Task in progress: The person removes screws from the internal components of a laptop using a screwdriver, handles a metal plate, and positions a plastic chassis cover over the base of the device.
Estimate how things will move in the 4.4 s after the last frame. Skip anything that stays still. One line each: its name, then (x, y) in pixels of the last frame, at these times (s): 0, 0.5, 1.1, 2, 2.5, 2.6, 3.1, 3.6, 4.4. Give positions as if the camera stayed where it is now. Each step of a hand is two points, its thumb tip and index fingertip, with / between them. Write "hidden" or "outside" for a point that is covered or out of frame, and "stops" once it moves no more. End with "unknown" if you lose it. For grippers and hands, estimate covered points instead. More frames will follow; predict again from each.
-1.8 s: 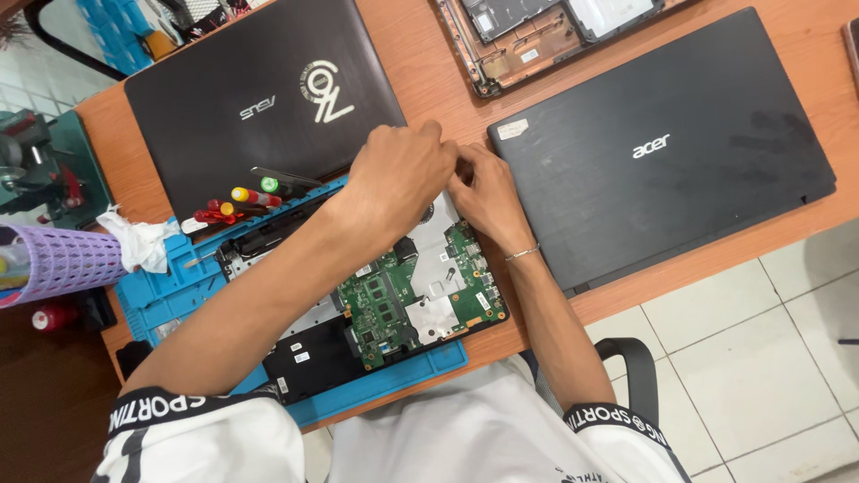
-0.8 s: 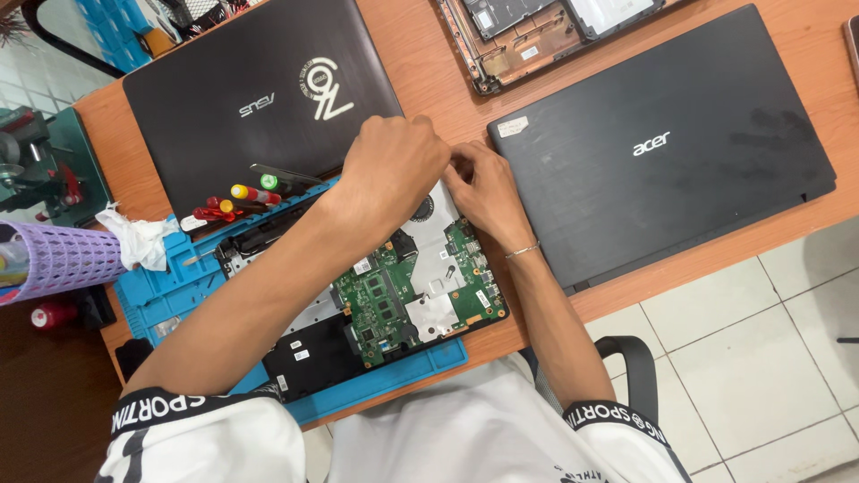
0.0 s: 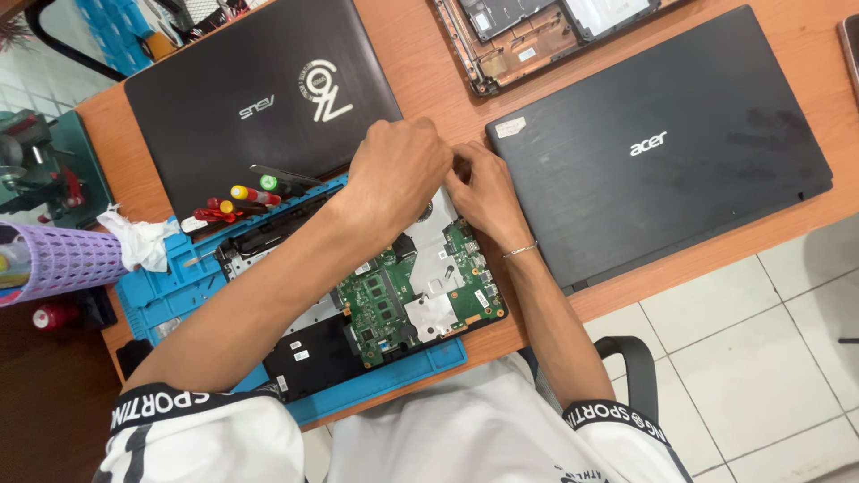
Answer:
left hand: (409, 176)/(411, 168) (407, 171)/(406, 164) (401, 158)/(400, 146) (406, 161)/(404, 150) (411, 153)/(408, 146) (410, 155)/(407, 147) (410, 158)/(418, 138) (416, 160)/(416, 150) (407, 167)/(406, 151)

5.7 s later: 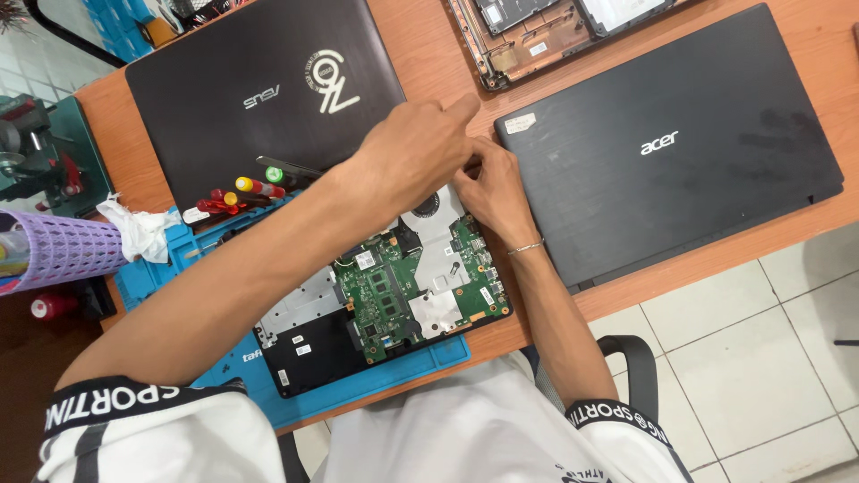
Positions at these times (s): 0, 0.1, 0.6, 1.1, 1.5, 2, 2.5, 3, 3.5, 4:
left hand: (435, 162)/(440, 155) (437, 156)/(438, 148) (439, 160)/(438, 154) (428, 163)/(423, 157) (424, 153)/(413, 146) (431, 161)/(427, 161) (414, 186)/(427, 158) (423, 162)/(424, 158) (427, 166)/(426, 168) (419, 169)/(421, 160)

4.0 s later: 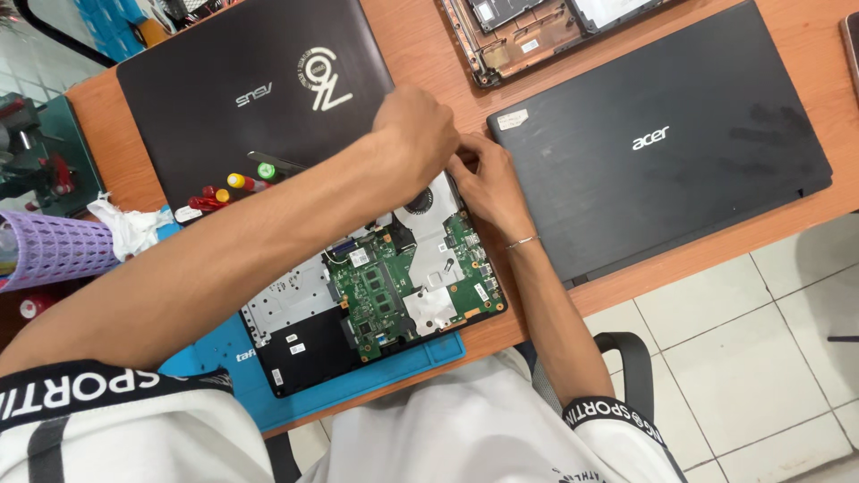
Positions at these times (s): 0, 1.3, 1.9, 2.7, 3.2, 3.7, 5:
left hand: (411, 166)/(414, 157) (411, 170)/(403, 173) (415, 172)/(407, 175) (429, 179)/(416, 177) (414, 149)/(408, 145) (425, 176)/(414, 172) (428, 159)/(423, 156)

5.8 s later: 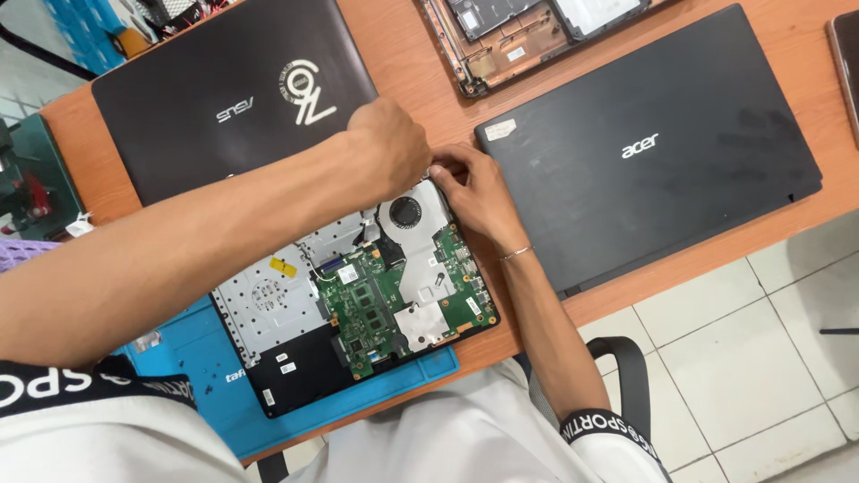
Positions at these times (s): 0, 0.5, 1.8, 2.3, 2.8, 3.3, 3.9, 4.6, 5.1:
left hand: (406, 173)/(396, 172) (392, 179)/(375, 180) (365, 158)/(355, 161) (375, 163)/(370, 164) (395, 163)/(386, 163) (414, 165)/(401, 161) (407, 165)/(399, 162) (407, 172)/(396, 173) (409, 174)/(392, 178)

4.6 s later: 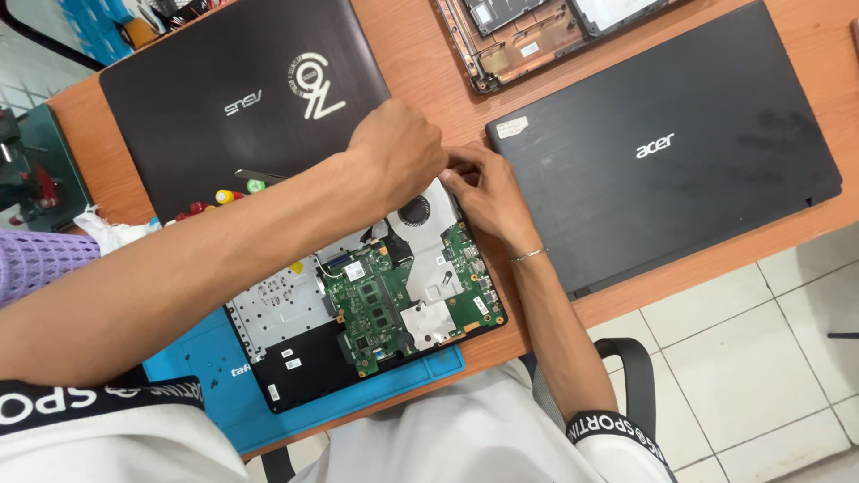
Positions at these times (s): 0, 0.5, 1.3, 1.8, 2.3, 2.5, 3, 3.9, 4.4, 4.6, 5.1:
lime green screwdriver: hidden hidden (369, 183) (254, 323) (217, 333) (223, 274) (303, 180) (309, 169) stops
left hand: (413, 169)/(402, 169) (415, 170)/(398, 174) (360, 196)/(345, 187) (261, 318)/(260, 302) (224, 336)/(218, 324) (233, 277)/(218, 264) (310, 180)/(292, 169) (313, 164)/(315, 160) (294, 196)/(304, 159) (264, 247)/(248, 247) (262, 322)/(250, 298)
right hand: (442, 174)/(441, 154) (444, 174)/(440, 155) (435, 198)/(442, 151) (427, 189)/(434, 146) (415, 191)/(421, 144) (396, 200)/(389, 159) (393, 190)/(391, 160) (392, 187)/(392, 155) (404, 191)/(415, 139) (422, 208)/(442, 154) (425, 220)/(446, 170)

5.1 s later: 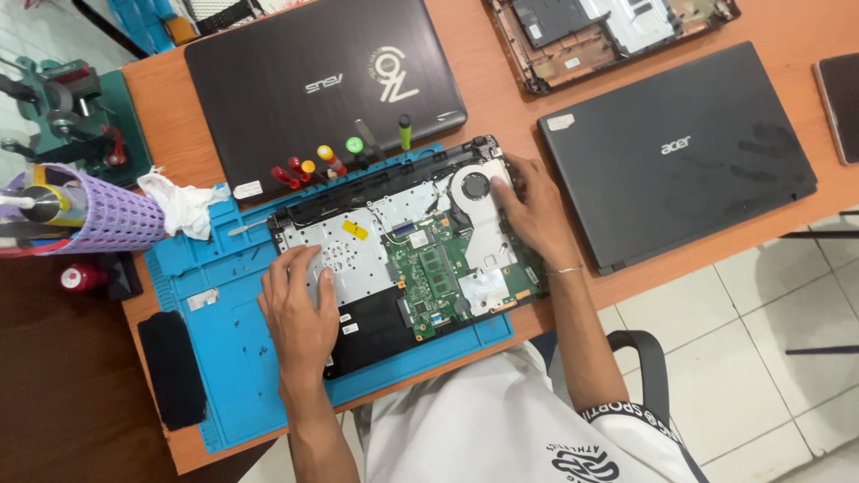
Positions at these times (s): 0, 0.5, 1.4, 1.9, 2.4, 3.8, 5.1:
black and silver metal plate: (599, 19) (599, 19) (599, 19) outside outside (637, 134) (628, 146)
copper-lined plastic chassis cover: (604, 35) (604, 35) (604, 35) (604, 35) (604, 35) (604, 35) (564, 3)
left hand: (329, 274)/(318, 250) (401, 249)/(400, 241) (532, 91)/(534, 60) (554, 17)/outside (555, 12)/outside (584, 167)/(577, 144) (503, 39)/(468, 12)
right hand: (487, 184)/(501, 146) (528, 187)/(528, 189) (656, 50)/(661, 30) outside outside (722, 151)/(731, 131) outside

